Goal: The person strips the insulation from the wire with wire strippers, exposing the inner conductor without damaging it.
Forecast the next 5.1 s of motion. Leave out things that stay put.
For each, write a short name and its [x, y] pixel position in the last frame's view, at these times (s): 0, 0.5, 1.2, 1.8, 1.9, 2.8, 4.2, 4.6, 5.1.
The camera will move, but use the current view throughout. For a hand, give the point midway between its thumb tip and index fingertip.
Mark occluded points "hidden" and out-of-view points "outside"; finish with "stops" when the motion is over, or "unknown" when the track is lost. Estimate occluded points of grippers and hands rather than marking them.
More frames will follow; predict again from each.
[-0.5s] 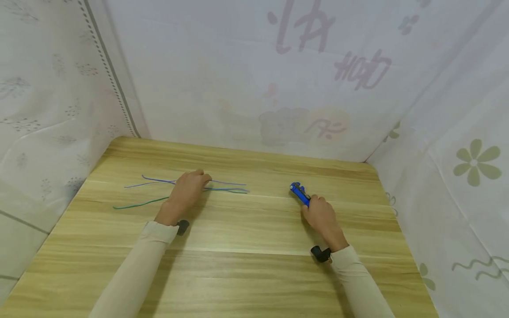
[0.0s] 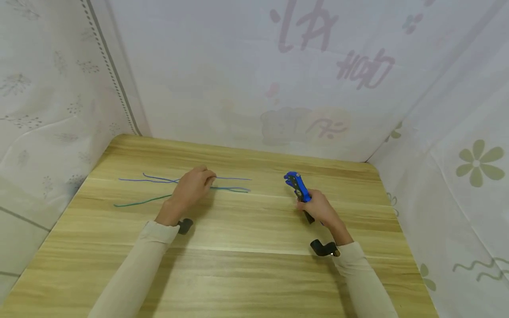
blue and black wire stripper: [301, 193] [291, 197] [289, 197] stops
thin blue wire: [185, 179] [200, 185] [207, 187] [212, 188] [213, 188] [215, 192] [208, 190] stops
left hand: [208, 179] [220, 184] [225, 186] [229, 188] [228, 189] [234, 191] stops
right hand: [292, 204] [275, 208] [272, 208] [270, 208] [271, 208] [271, 212] [269, 212] [271, 212] [270, 207]

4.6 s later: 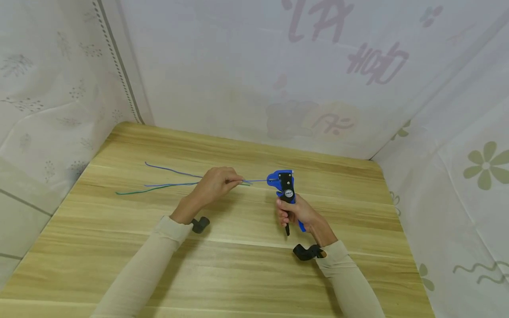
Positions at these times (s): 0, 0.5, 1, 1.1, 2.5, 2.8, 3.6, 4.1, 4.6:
thin blue wire: [212, 183] [212, 184] [213, 185] [211, 184] [204, 182] [203, 182] [203, 178] stops
left hand: [235, 182] [235, 183] [235, 183] [234, 182] [228, 181] stops

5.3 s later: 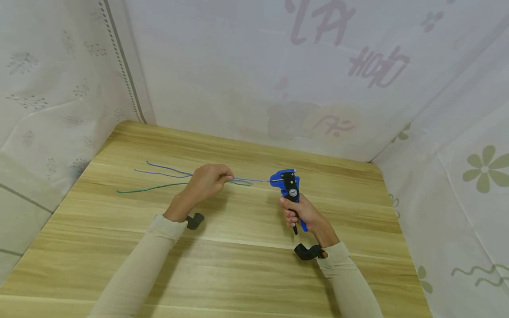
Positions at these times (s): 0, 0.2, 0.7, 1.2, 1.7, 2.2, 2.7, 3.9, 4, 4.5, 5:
thin blue wire: [201, 178] [202, 177] [201, 177] [201, 176] [201, 176] [201, 178] [200, 177] [199, 175] [199, 173] [204, 168] [205, 168]
left hand: [226, 180] [225, 179] [226, 179] [226, 178] [225, 178] [225, 179] [225, 179] [223, 178] [222, 176] [222, 170] [224, 172]

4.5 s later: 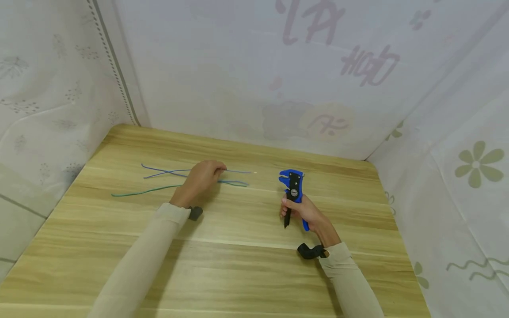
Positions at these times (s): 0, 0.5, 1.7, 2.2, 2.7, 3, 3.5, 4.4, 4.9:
blue and black wire stripper: [294, 195] [294, 196] [292, 195] [291, 196] [290, 197] [289, 198] [282, 198] stops
thin blue wire with hooked end: [194, 178] [194, 178] [193, 178] [195, 178] [194, 177] [194, 174] [194, 178] [208, 186] [211, 185]
left hand: [217, 171] [219, 173] [219, 184] [218, 184] [217, 181] [218, 177] [225, 179] [234, 185] [236, 186]
right hand: [276, 203] [277, 203] [274, 204] [274, 204] [273, 205] [272, 206] [265, 207] stops

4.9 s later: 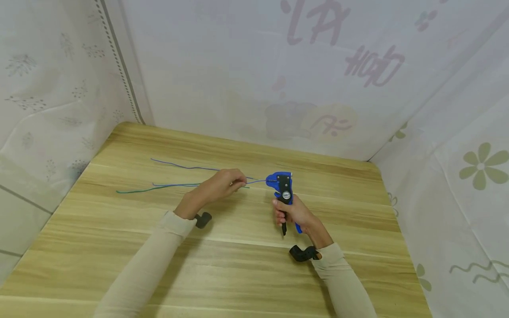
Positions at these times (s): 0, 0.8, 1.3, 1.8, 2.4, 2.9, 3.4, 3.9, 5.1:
thin blue wire with hooked end: [215, 184] [216, 184] [213, 182] [207, 181] [206, 181] [205, 179] [199, 176] [196, 170] [198, 175]
left hand: [239, 185] [242, 185] [238, 183] [235, 182] [234, 182] [233, 181] [228, 179] stops
right hand: [270, 206] [271, 205] [269, 205] [272, 204] [275, 204] [276, 205] [278, 205] [280, 205] [275, 205]

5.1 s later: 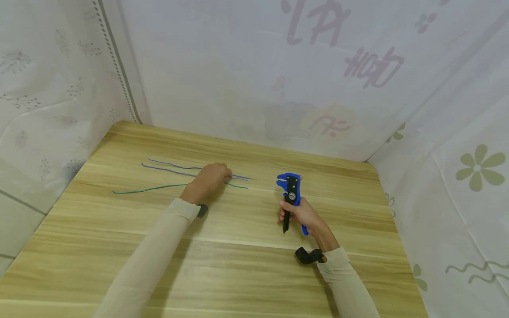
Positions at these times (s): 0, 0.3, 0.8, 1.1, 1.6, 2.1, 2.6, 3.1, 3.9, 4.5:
blue and black wire stripper: [292, 199] [291, 198] [291, 198] [290, 199] [290, 199] [290, 199] [286, 202] [282, 203] stops
thin green wire: [181, 185] [181, 185] [181, 185] [181, 185] [181, 185] [181, 186] [186, 182] [192, 185] [199, 189] [200, 191]
left hand: [223, 179] [223, 178] [223, 182] [221, 183] [215, 184] [216, 184] [220, 181] [224, 181] [228, 183] [230, 188]
right hand: [274, 206] [273, 206] [273, 206] [273, 207] [272, 207] [272, 207] [269, 211] [264, 213] stops

